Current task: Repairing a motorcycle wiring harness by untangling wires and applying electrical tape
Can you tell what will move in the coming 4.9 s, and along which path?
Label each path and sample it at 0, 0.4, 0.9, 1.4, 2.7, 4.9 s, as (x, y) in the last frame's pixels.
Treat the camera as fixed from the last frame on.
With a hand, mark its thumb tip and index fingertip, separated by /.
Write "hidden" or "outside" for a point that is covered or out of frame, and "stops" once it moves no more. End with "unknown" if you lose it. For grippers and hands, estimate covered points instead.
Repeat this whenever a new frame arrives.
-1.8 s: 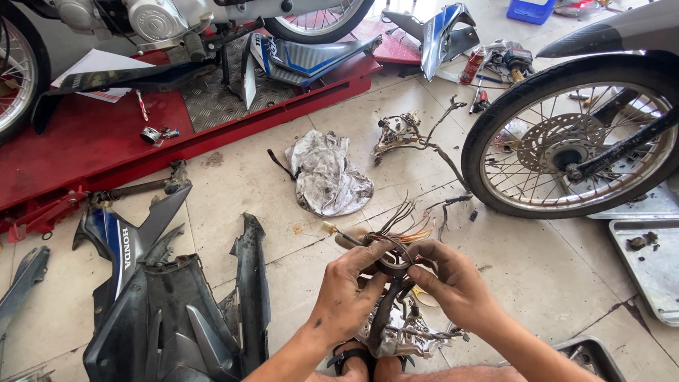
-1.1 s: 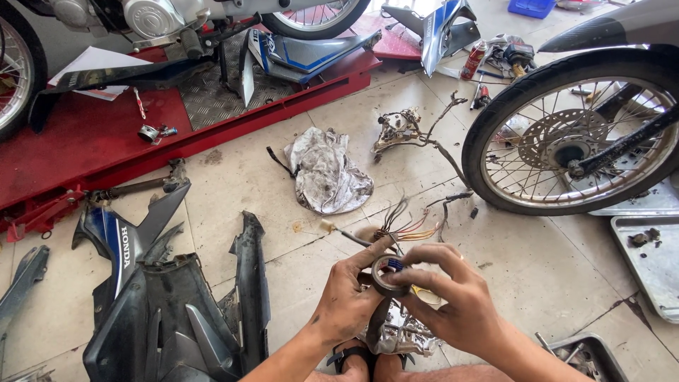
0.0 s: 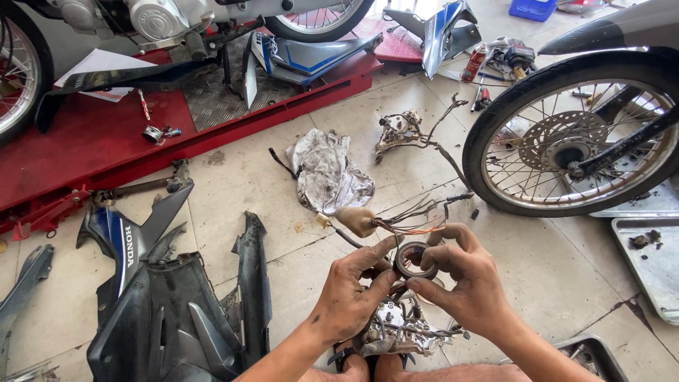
black electrical tape roll: (416, 261) (406, 266) (392, 260) (386, 257) (409, 274) hidden
wiring harness with colored wires and connectors: (393, 244) (397, 250) (385, 248) (378, 243) (381, 259) (369, 252)
left hand: (392, 279)/(403, 239) (402, 288)/(409, 240) (410, 286)/(402, 243) (400, 279)/(389, 255) (386, 280)/(397, 254) (383, 254)/(377, 244)
right hand: (409, 288)/(418, 267) (410, 271)/(403, 255) (411, 269)/(401, 260) (388, 292)/(391, 257) (413, 287)/(405, 268) (326, 381)/(307, 367)

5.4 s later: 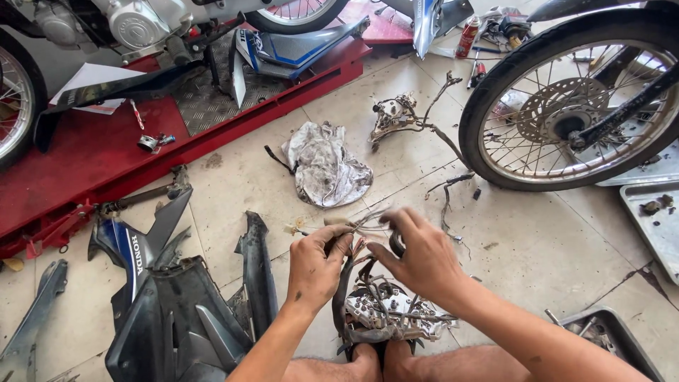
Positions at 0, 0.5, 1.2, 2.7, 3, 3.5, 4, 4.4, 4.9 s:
black electrical tape roll: (398, 243) (398, 224) (400, 228) (456, 209) (428, 245) hidden hidden hidden (476, 303)
wiring harness with colored wires and connectors: (354, 240) (370, 244) (367, 255) (359, 245) (351, 245) (348, 244) (378, 233) (375, 244) (353, 269)
left hand: (350, 237)/(353, 235) (384, 263)/(374, 255) (367, 261)/(366, 256) (350, 245)/(356, 238) (342, 243)/(350, 239) (337, 246)/(343, 237) (364, 236)/(369, 224) (377, 253)/(383, 234) (346, 273)/(345, 273)
right hand: (373, 246)/(378, 223) (378, 237)/(367, 234) (385, 240)/(380, 235) (420, 217)/(422, 200) (426, 261)/(416, 238) (446, 280)/(451, 264) (400, 262)/(392, 207) (389, 239)/(386, 213) (369, 265)/(364, 254)

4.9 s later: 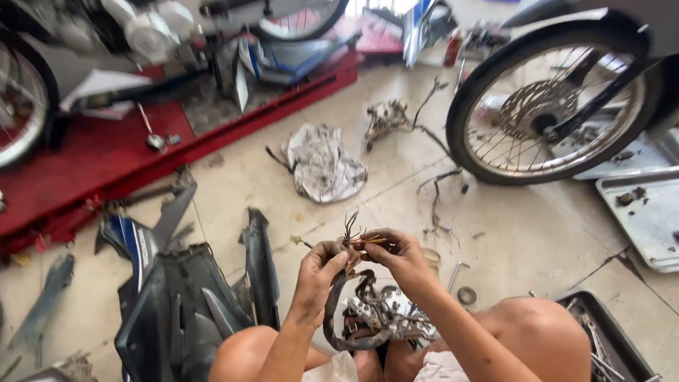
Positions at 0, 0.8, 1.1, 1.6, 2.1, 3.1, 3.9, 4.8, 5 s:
wiring harness with colored wires and connectors: (351, 253) (339, 236) (343, 241) (344, 249) (349, 243) (350, 257) (352, 260) (355, 250) (353, 248)
left hand: (344, 256)/(344, 255) (345, 253)/(339, 244) (342, 253)/(314, 227) (338, 265)/(317, 230) (346, 261)/(324, 226) (348, 262)/(323, 232) (350, 264)/(347, 244) (351, 258)/(332, 225) (350, 257)/(329, 223)
right hand: (366, 249)/(362, 238) (346, 240)/(346, 231) (352, 240)/(353, 230) (360, 250)/(356, 242) (365, 237)/(364, 229) (367, 262)/(369, 256) (364, 272)/(363, 271) stops

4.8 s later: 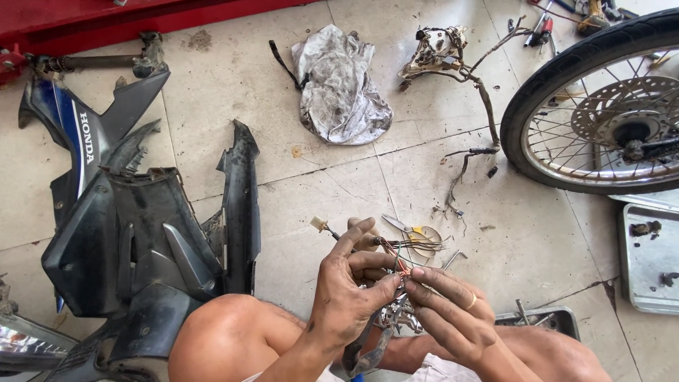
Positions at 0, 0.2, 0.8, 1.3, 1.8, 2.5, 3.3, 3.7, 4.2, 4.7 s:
left hand: (396, 284)/(375, 223) (397, 284)/(374, 221) (397, 285)/(370, 215) (401, 291)/(367, 214) (398, 288)/(368, 216) (398, 290)/(367, 217) (403, 293)/(374, 221) (407, 295)/(374, 218) (401, 293)/(375, 222) (398, 291)/(368, 219)
right hand: (406, 306)/(411, 312) (408, 309)/(411, 313) (410, 290)/(429, 298) (416, 286)/(417, 275) (409, 280)/(411, 274) (415, 281)/(410, 275) (420, 286)/(415, 285) (409, 285)/(413, 298) (417, 284)/(412, 278) (419, 283)/(421, 272)

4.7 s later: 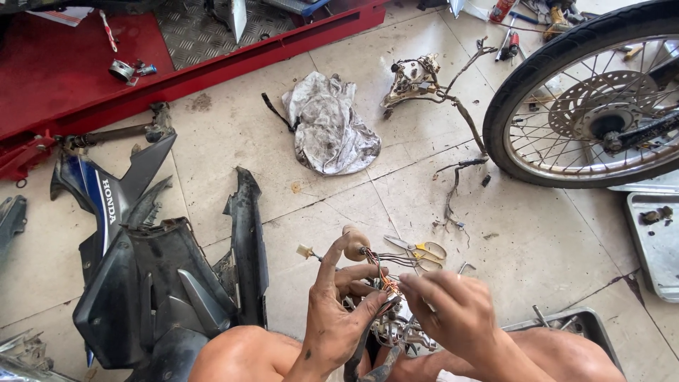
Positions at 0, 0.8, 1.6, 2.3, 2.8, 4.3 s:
right hand: (405, 289)/(404, 278) (406, 289)/(401, 275) (409, 289)/(408, 278) (399, 285)/(418, 315) (402, 290)/(395, 280) (397, 288)/(403, 268)

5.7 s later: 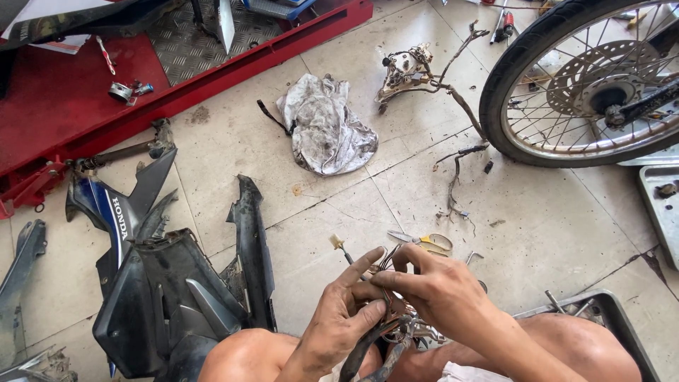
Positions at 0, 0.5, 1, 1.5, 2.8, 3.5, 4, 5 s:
black electrical tape roll: (482, 286) (482, 286) (482, 286) (482, 286) (497, 275) (383, 286) stops
wiring harness with colored wires and connectors: (386, 293) (388, 293) (384, 289) (376, 287) (380, 273) (359, 280) (366, 292) (363, 285)
left hand: (384, 308)/(382, 251) (384, 308)/(389, 263) (377, 310)/(381, 274) (352, 297)/(359, 288) (355, 277)/(364, 267) (365, 299)/(360, 274) (379, 308)/(368, 281) (372, 303)/(363, 283)
right hand: (393, 291)/(374, 281) (408, 279)/(389, 278) (407, 282)/(397, 283) (402, 275)/(391, 266) (496, 299)/(463, 249) (384, 309)/(368, 265) (405, 278)/(379, 271) (388, 265)/(374, 267)

